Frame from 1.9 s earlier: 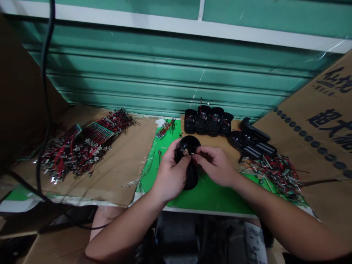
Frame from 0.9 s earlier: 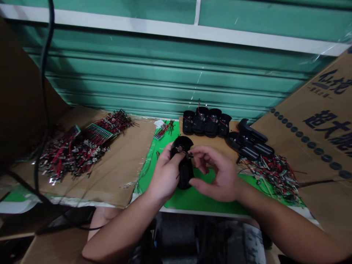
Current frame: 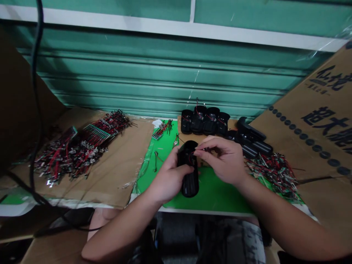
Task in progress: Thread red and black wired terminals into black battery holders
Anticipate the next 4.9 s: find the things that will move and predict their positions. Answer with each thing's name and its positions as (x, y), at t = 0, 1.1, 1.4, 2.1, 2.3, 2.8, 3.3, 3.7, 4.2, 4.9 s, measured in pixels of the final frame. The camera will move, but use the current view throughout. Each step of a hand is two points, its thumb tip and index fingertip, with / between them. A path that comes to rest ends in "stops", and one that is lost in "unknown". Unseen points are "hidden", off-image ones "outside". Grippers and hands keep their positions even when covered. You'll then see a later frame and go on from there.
black battery holder: (190, 170) (190, 177) (190, 177) (191, 176) (190, 175) (191, 177) (189, 172) (187, 164) (214, 123) (222, 120)
red and black wired terminal: (193, 155) (199, 151) (197, 152) (194, 151) (194, 152) (196, 152) (191, 153) (186, 149) (215, 118) hidden
left hand: (197, 168)/(192, 150) (199, 155)/(199, 149) (199, 157)/(199, 150) (198, 156)/(199, 151) (196, 157)/(197, 151) (198, 159)/(200, 150) (193, 155)/(194, 147) (188, 151)/(185, 139) (190, 155)/(188, 142) (193, 157)/(193, 156)
right hand: (195, 153)/(197, 152) (190, 155)/(192, 155) (197, 153)/(197, 150) (195, 151)/(197, 150) (196, 152)/(197, 149) (195, 153)/(199, 150) (196, 153)/(192, 149) (190, 201)/(181, 148) (205, 146)/(216, 114) (215, 133)/(224, 108)

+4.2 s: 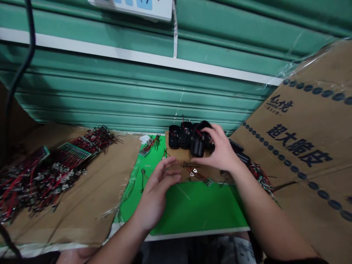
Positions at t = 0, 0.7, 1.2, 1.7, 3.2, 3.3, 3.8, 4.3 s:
black battery holder: (200, 139) (206, 136) stops
black battery holder: (224, 163) (224, 163) (224, 163) (219, 156) (182, 195) (182, 194) (178, 184) (175, 182)
red and black wired terminal: (161, 164) (161, 164) (161, 164) (161, 164) (161, 164) (161, 164) (161, 175) (168, 154)
left hand: (179, 172)/(177, 159) (181, 175)/(181, 173) (139, 159)/(158, 168) (177, 176)/(177, 201) (143, 177)/(149, 174) (141, 179)/(147, 175) (152, 171)/(152, 167) (173, 141)/(170, 145)
right hand: (193, 161)/(201, 131) (201, 148)/(208, 124) (209, 156)/(217, 140) (216, 157)/(217, 146) (176, 174)/(182, 167) (176, 174)/(182, 168) (178, 165)/(183, 165) (179, 163)/(180, 159)

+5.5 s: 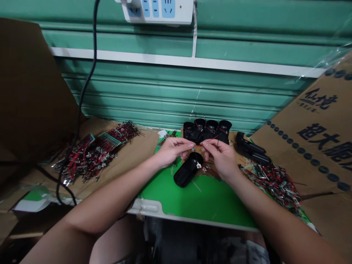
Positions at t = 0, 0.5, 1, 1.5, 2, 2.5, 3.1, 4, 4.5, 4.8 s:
black battery holder: (188, 169) (188, 169) (188, 169) (188, 169) (188, 169) (187, 171) (184, 154) (189, 156) stops
red and black wired terminal: (197, 152) (193, 148) (198, 147) (197, 144) (203, 151) (210, 155) (212, 156) (206, 157) stops
left hand: (195, 146)/(194, 146) (191, 138)/(189, 140) (195, 145)/(195, 145) (189, 141)/(192, 139) (194, 144)/(195, 140) (201, 155)/(192, 151) (194, 151)/(190, 149) (195, 153)/(192, 151) (195, 151)/(192, 149) (195, 150)/(193, 145)
right hand: (202, 143)/(202, 145) (193, 155)/(197, 153) (205, 144)/(204, 145) (203, 144)/(204, 138) (195, 157)/(196, 142) (199, 147)/(201, 142) (201, 146)/(204, 140) (194, 157)/(194, 151) (194, 154)/(193, 149) (195, 151)/(197, 150)

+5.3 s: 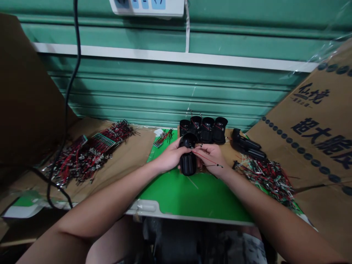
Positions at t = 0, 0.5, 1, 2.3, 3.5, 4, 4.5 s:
black battery holder: (188, 155) (188, 155) (179, 144) (190, 165) (189, 164) (188, 154) (210, 147)
red and black wired terminal: (202, 155) (201, 153) (188, 140) (195, 150) (195, 149) (190, 149) hidden
left hand: (192, 151)/(190, 146) (191, 149)/(190, 146) (179, 138)/(182, 140) (197, 159)/(197, 154) (193, 152)/(195, 152) (192, 146)/(192, 141) (188, 157)/(197, 152)
right hand: (191, 149)/(192, 156) (190, 150)/(193, 158) (196, 148)/(194, 142) (197, 144)/(197, 145) (196, 149)/(192, 147) (187, 179)/(188, 144) (199, 151)/(216, 146)

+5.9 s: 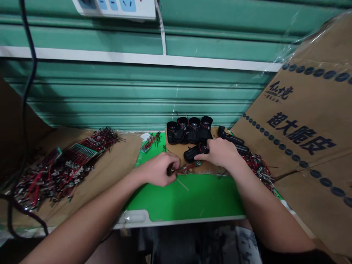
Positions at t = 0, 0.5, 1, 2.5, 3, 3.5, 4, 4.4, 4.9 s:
black battery holder: (240, 147) (240, 147) (240, 147) (184, 145) (157, 140) (148, 140) (162, 147) stops
strip of red and black wired terminals: (188, 167) (187, 169) hidden (186, 170) (178, 172) (179, 164) (190, 139) (188, 141) (188, 143)
left hand: (173, 176)/(176, 174) (179, 173)/(187, 174) unknown
right hand: (194, 156)/(210, 149) (199, 153)/(206, 152) (199, 149)/(205, 152) (192, 145)/(195, 146) (189, 168)/(185, 168) (190, 165)/(190, 165) (181, 146)/(186, 146) (180, 150)/(184, 148) (181, 150)/(184, 154)

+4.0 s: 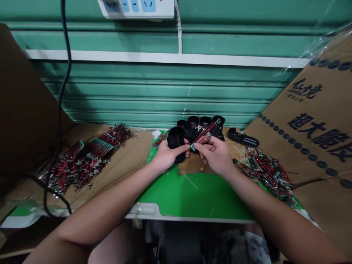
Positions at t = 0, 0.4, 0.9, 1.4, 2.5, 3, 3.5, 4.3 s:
black battery holder: (177, 143) (176, 143) (177, 142) (177, 144) (167, 138) (177, 144) (177, 142) (173, 140)
strip of red and black wired terminals: (202, 137) (200, 139) (200, 141) (202, 143) (191, 170) (191, 181) stops
red and black wired terminal: hidden hidden hidden hidden (193, 130) (201, 141) (196, 151) (198, 144)
left hand: (193, 146)/(188, 143) (193, 147)/(186, 142) (191, 148)/(186, 142) (191, 151)/(186, 145) (183, 139)/(176, 135) (193, 148)/(187, 144) (193, 149)/(188, 143) (189, 142)/(182, 139)
right hand: (193, 144)/(197, 144) (191, 147)/(195, 146) (192, 148)/(195, 152) (191, 152)/(193, 156) (197, 185)/(203, 188) (192, 147)/(190, 147) (187, 158)/(187, 163) (192, 150)/(192, 149)

